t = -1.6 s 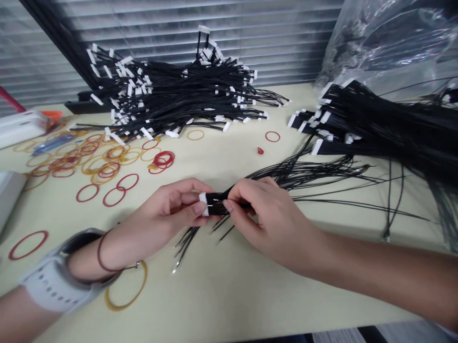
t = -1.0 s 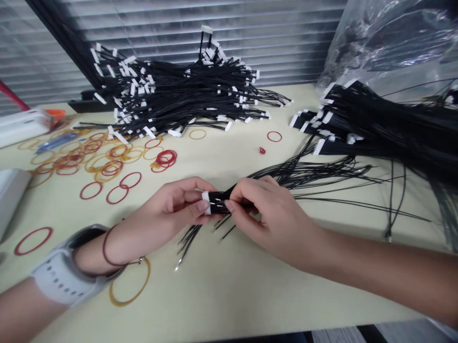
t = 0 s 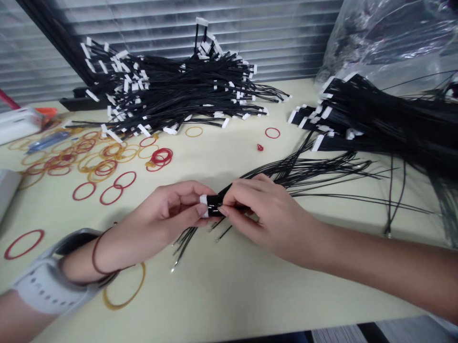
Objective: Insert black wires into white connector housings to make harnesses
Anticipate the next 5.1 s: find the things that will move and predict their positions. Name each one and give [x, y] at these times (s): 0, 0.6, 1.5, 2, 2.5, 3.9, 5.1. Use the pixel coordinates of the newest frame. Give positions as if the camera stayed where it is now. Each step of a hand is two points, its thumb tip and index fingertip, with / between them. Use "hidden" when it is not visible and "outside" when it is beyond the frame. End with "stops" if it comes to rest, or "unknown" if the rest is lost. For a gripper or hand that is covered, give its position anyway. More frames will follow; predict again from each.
left hand: [210, 207]/[222, 202] [210, 209]/[221, 202] [214, 210]/[226, 203] [216, 209]/[228, 203] [212, 205]/[223, 196] [216, 209]/[225, 212] [210, 196]/[215, 191]
right hand: [226, 206]/[232, 214] [226, 206]/[230, 215] [225, 206]/[233, 215] [224, 205]/[230, 213] [230, 203]/[232, 209] [235, 212]/[245, 224] [234, 201]/[223, 202]

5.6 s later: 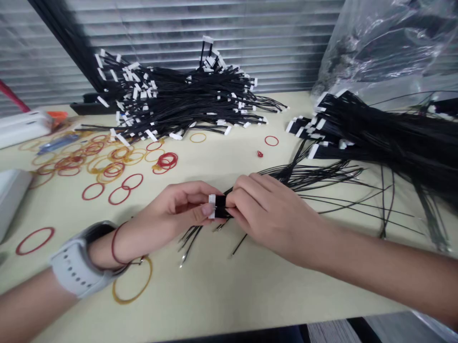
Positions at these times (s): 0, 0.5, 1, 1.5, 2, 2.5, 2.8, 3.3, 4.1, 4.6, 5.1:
black wire harness with wide white connector: [223, 205] [223, 205] [222, 202] [221, 203] [220, 213] [224, 202] [224, 203] [230, 198] [226, 199] [225, 203] [226, 205]
few black wires with metal terminals: hidden hidden hidden hidden hidden hidden [256, 228] [273, 229] [279, 202] [277, 206] [278, 207]
left hand: [217, 206]/[226, 202] [216, 204]/[222, 203] [215, 202]/[223, 198] [215, 205]/[224, 199] [219, 214]/[228, 212] [217, 201]/[224, 197] [219, 205]/[227, 201] [217, 200]/[222, 192] [215, 201]/[222, 196] [218, 205]/[225, 200] [220, 207]/[226, 202]
right hand: [238, 205]/[236, 209] [244, 198]/[240, 207] [238, 205]/[236, 207] [235, 213]/[232, 213] [233, 223]/[231, 222] [251, 196]/[245, 204] [250, 207]/[243, 214] [256, 242]/[261, 261] [242, 197]/[241, 206] [238, 203]/[242, 213] [238, 202]/[240, 213]

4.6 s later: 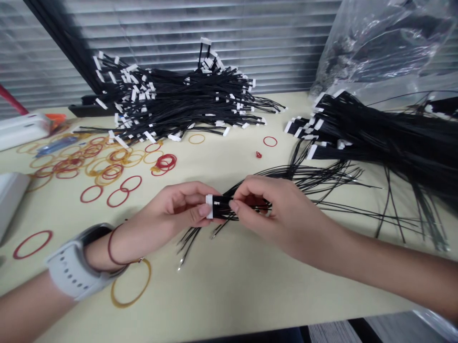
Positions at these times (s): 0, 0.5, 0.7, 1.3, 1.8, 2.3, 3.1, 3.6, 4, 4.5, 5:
left hand: [216, 207]/[224, 202] [219, 209]/[225, 203] [218, 209]/[224, 203] [218, 208]/[226, 202] [217, 207]/[224, 202] [216, 207]/[223, 202] [217, 214]/[226, 212] [216, 204]/[225, 200] [218, 206]/[226, 202] stops
right hand: [237, 205]/[241, 215] [237, 204]/[238, 215] [235, 206]/[237, 215] [237, 208]/[239, 217] [237, 205]/[237, 215] [235, 200]/[237, 209] [235, 205]/[232, 213] [241, 197]/[242, 205] [238, 202]/[238, 208] stops

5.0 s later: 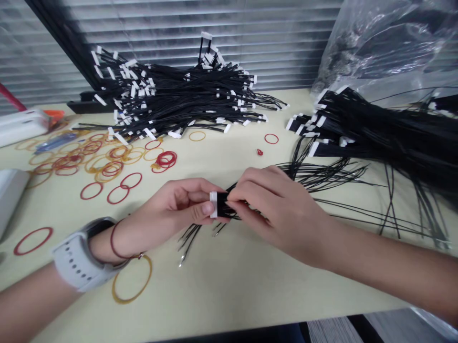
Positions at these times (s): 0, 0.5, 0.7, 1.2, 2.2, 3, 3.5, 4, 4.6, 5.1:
black wire harness with wide white connector: [224, 205] [227, 182] [226, 183] [227, 186] [224, 192] [225, 194] [225, 195] [225, 196] [225, 199] [223, 203]
left hand: [220, 203]/[229, 201] [202, 177]/[210, 171] [202, 178]/[209, 172] [202, 184]/[207, 180] [209, 196]/[210, 196] [209, 199]/[213, 196] [214, 199]/[216, 197] [215, 201]/[216, 200] [215, 204]/[218, 202] [219, 211]/[222, 205]
right hand: [239, 197]/[237, 207] [252, 209]/[233, 210] [244, 209]/[236, 212] [249, 210]/[242, 213] [237, 196]/[236, 204] [238, 199]/[238, 209] [239, 202]/[239, 212] [237, 205]/[237, 215] [237, 208]/[239, 219] [232, 206]/[233, 215]

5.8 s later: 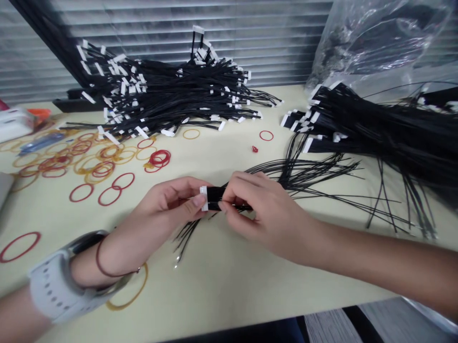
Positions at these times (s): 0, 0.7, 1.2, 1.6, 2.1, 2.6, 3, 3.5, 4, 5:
black wire harness with wide white connector: [218, 195] [219, 203] [218, 205] [218, 199] [216, 200] [214, 200] [239, 170] hidden hidden hidden
left hand: [212, 196]/[217, 194] [212, 204]/[220, 201] [210, 204]/[218, 201] [208, 199]/[215, 195] [210, 202]/[218, 197] [208, 201]/[215, 194] [187, 177]/[200, 171] [228, 182]/[228, 187] [217, 182]/[219, 193] [202, 192]/[213, 196]
right hand: [226, 204]/[232, 211] [230, 206]/[239, 216] [233, 216]/[241, 220] [229, 210]/[237, 214] [224, 207]/[228, 212] [220, 212]/[226, 209] [225, 177]/[231, 183] unknown

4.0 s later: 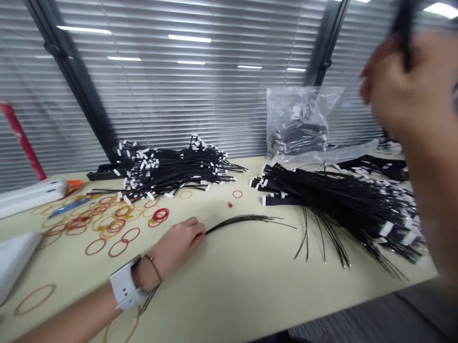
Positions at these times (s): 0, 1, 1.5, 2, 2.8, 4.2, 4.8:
thin black wire harness with white connector: hidden hidden [213, 171] [213, 172] [198, 210] stops
left hand: [203, 231]/[206, 240] [193, 240]/[202, 244] [196, 240]/[204, 238] [184, 217]/[182, 204] [165, 205]/[164, 198] [166, 235]/[169, 237] [171, 231]/[173, 236]

